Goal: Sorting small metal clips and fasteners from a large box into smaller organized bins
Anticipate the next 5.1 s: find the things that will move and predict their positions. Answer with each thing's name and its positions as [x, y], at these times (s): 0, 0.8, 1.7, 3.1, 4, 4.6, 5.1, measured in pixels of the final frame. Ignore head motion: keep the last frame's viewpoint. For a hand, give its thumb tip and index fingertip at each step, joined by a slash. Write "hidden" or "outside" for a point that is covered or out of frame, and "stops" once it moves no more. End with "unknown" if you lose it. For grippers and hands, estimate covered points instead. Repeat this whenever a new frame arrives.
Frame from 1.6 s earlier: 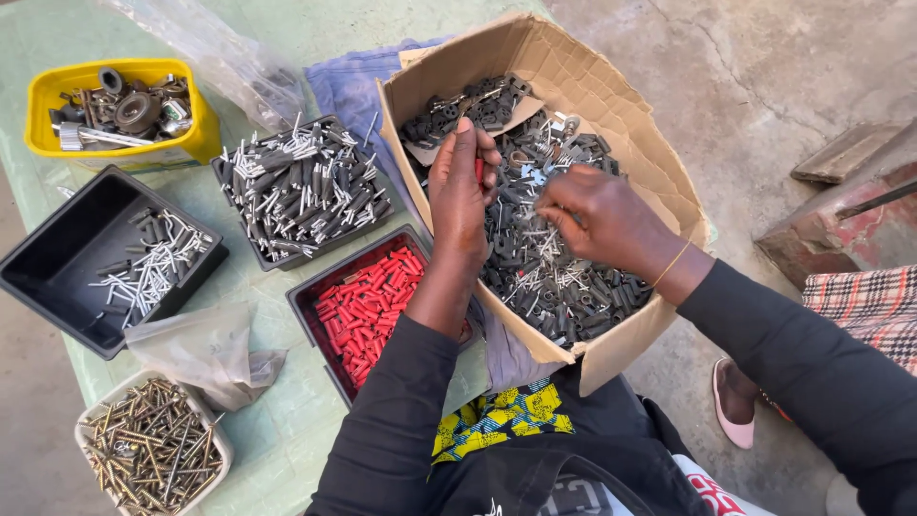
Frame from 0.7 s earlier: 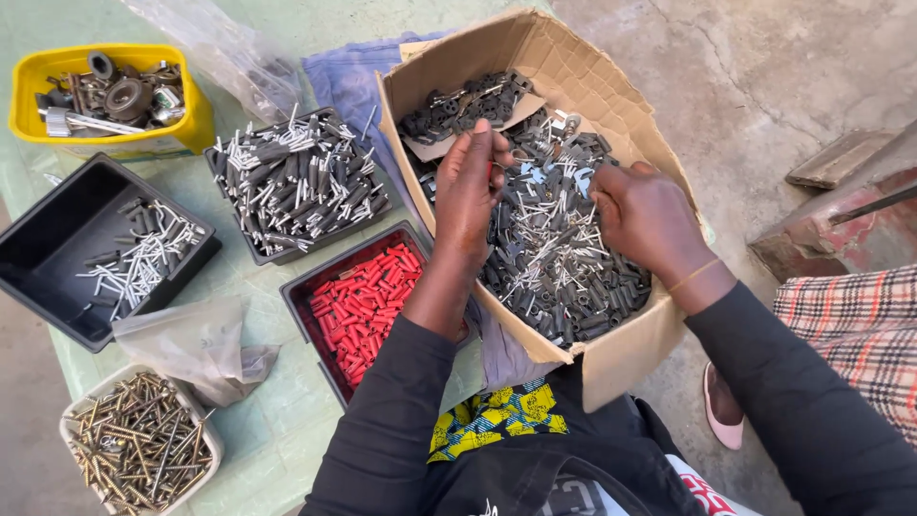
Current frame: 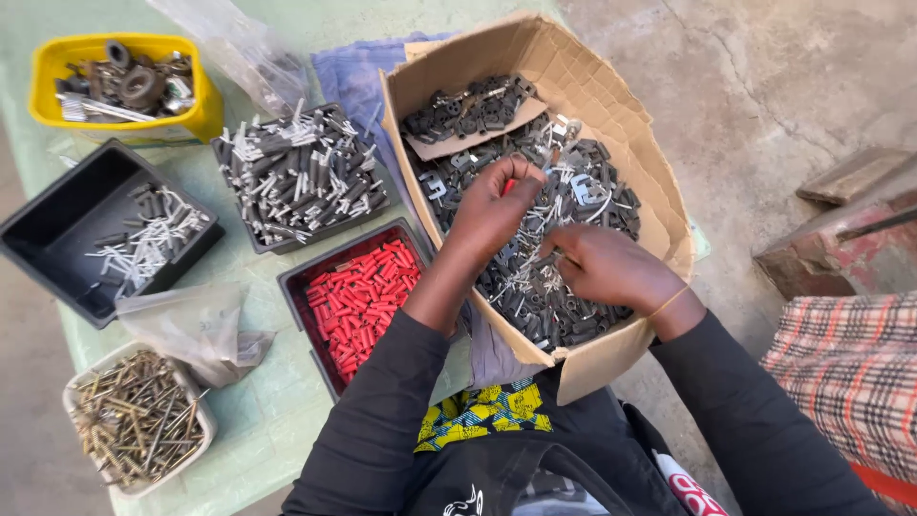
bunch of red plastic plugs: [510, 185] [504, 195] [507, 205] [524, 202] [523, 193] [534, 161] [452, 165]
left hand: [537, 175]/[544, 171] [559, 189]/[556, 175] [528, 171]/[536, 173] [570, 210]/[569, 201] [578, 195]/[565, 186] [533, 165]/[525, 155] [435, 137]/[446, 136]
right hand: [559, 259]/[551, 252] [569, 207]/[567, 187] [637, 154]/[603, 154] [610, 162]/[586, 174] [583, 175]/[580, 174] [614, 171]/[596, 158] [522, 187]/[522, 175]

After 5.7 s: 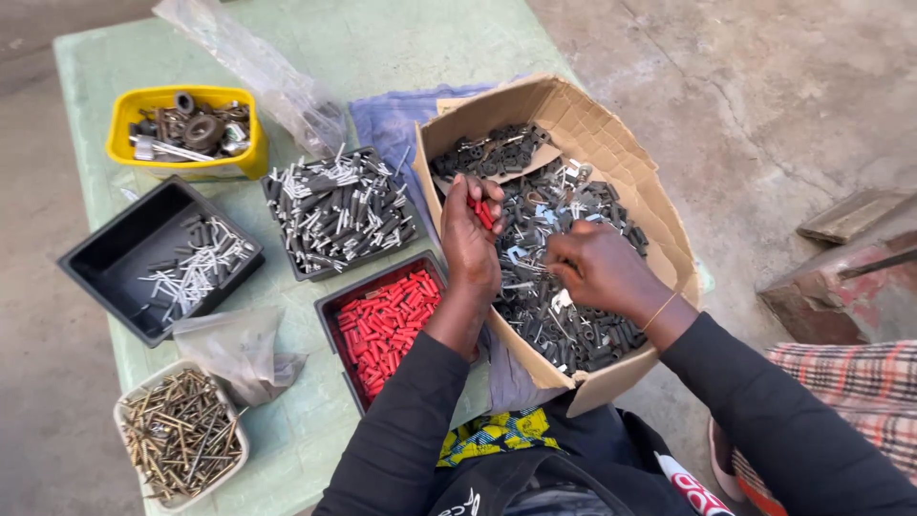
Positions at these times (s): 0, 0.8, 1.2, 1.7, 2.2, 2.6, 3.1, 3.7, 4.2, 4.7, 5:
right hand: [551, 267]/[554, 261] [560, 254]/[563, 253] [587, 215]/[592, 213] [592, 231]/[595, 231] [600, 207]/[602, 205] [589, 216]/[592, 216] [595, 206]/[596, 203] [590, 221]/[588, 218] [568, 226]/[567, 222] [567, 205]/[570, 199] [543, 237]/[541, 231]

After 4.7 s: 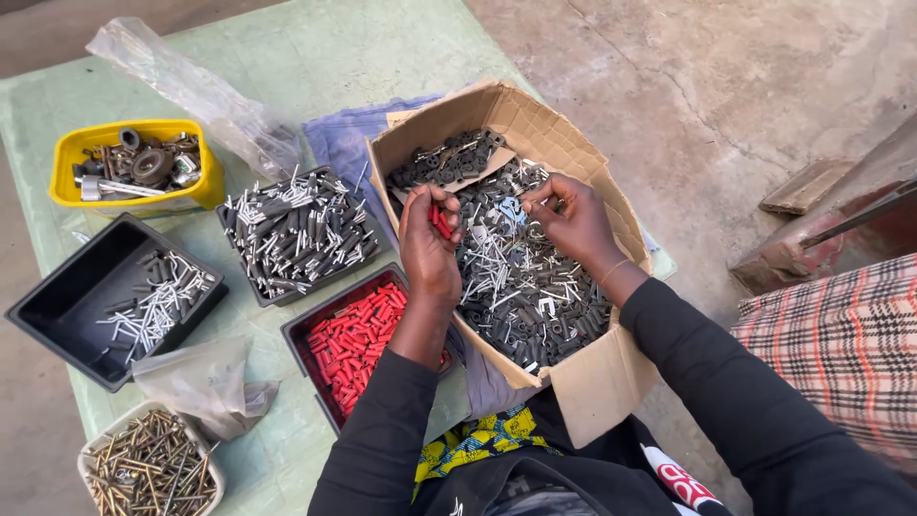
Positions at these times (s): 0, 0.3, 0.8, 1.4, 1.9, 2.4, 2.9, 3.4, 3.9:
right hand: [524, 205]/[526, 199] [504, 238]/[502, 233] [511, 216]/[513, 211] [516, 219]/[518, 217] [498, 257]/[497, 254] [511, 223]/[516, 221] [499, 210]/[500, 206] [515, 258]/[511, 255] [498, 208]/[500, 205]

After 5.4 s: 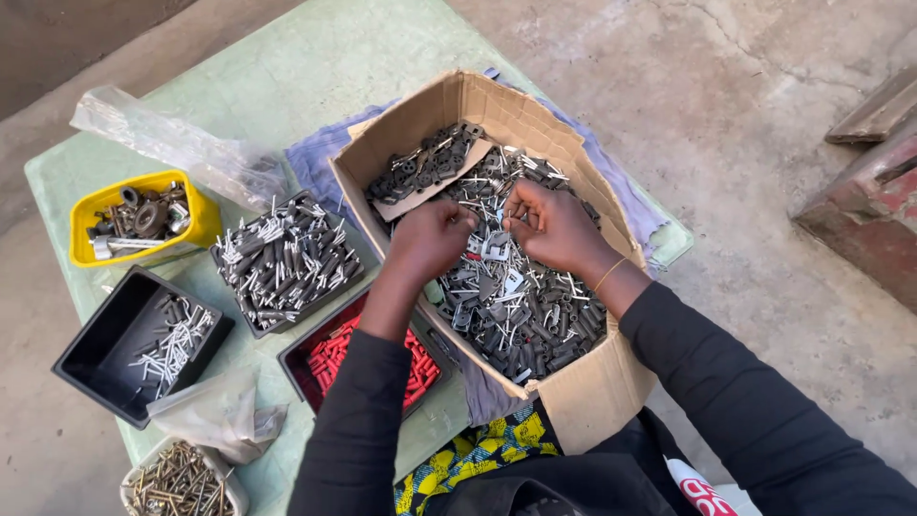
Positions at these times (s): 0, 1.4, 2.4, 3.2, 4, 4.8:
left hand: [471, 226]/[479, 226] [297, 384]/[321, 339] [408, 202]/[412, 171] [389, 193]/[389, 178] [394, 197]/[398, 184] [393, 200]/[399, 188]
right hand: [508, 226]/[506, 218] [506, 233]/[501, 227] [548, 271]/[552, 265] [532, 289]/[539, 286] [538, 236]/[537, 229] [525, 253]/[534, 247]

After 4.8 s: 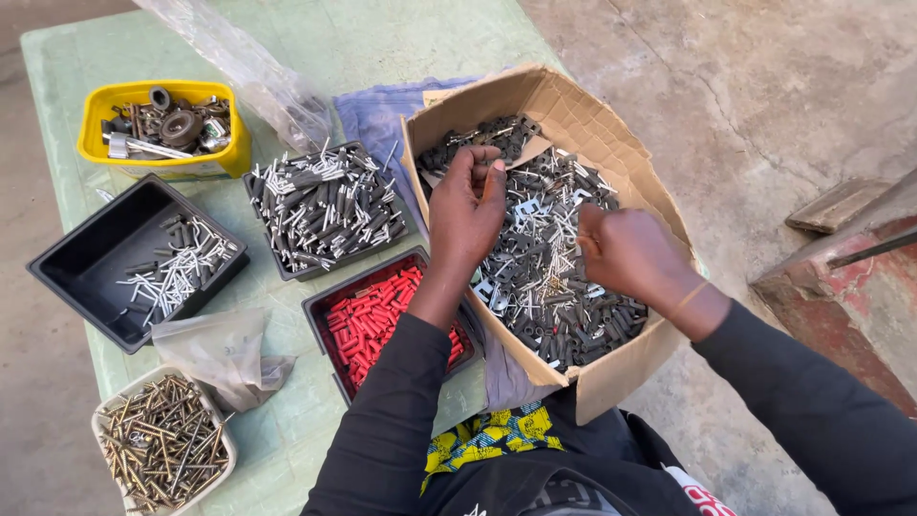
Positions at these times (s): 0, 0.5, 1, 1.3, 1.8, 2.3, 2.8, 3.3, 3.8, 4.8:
left hand: [492, 165]/[497, 154] [492, 166]/[498, 154] [498, 167]/[501, 157] [501, 172]/[501, 164] [504, 175]/[509, 163] [517, 187]/[521, 178] [517, 284]/[524, 281] [537, 306]/[539, 294] [546, 269]/[549, 266] [428, 297]/[436, 279]
right hand: [582, 250]/[590, 246] [547, 260]/[552, 255] [552, 303]/[554, 298] [575, 249]/[587, 244] [558, 252]/[566, 250] [561, 274]/[570, 272] [561, 289]/[563, 287] [570, 301]/[577, 300] [583, 272]/[580, 271] [610, 248]/[609, 247]

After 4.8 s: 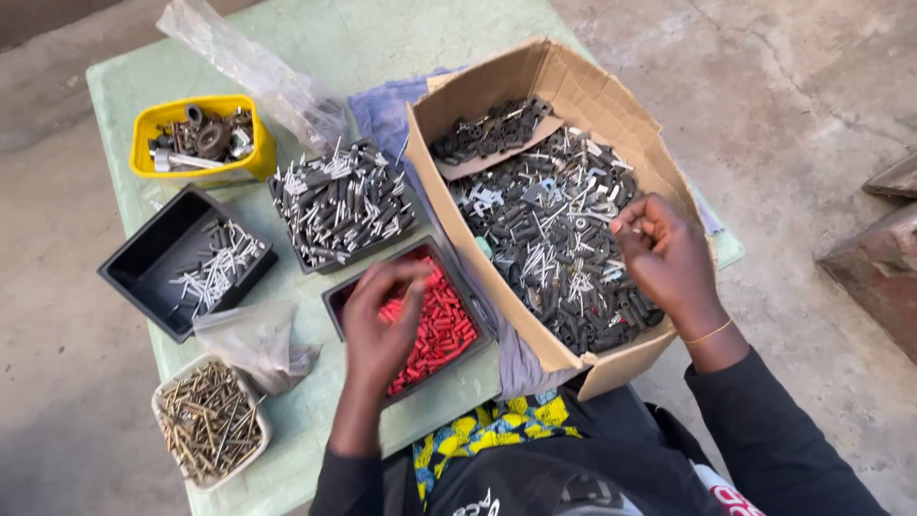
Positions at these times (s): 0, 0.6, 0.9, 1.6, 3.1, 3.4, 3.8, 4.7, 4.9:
small red plastic plug: hidden hidden [582, 296] [582, 296] [541, 230] hidden hidden hidden hidden
left hand: [426, 281]/[433, 264] [577, 214]/[588, 196] [566, 231]/[565, 219] [557, 292]/[562, 290] [550, 204]/[561, 221] [567, 209]/[572, 230] [562, 231]/[564, 227] [577, 217]/[572, 218] [560, 200]/[556, 206]
right hand: [618, 225]/[617, 224] [624, 305]/[620, 311] [616, 245]/[616, 236] [593, 285]/[590, 291] [571, 211]/[564, 189] [590, 198]/[583, 193] [619, 182]/[620, 175] [584, 223]/[583, 212] [587, 219]/[582, 208]

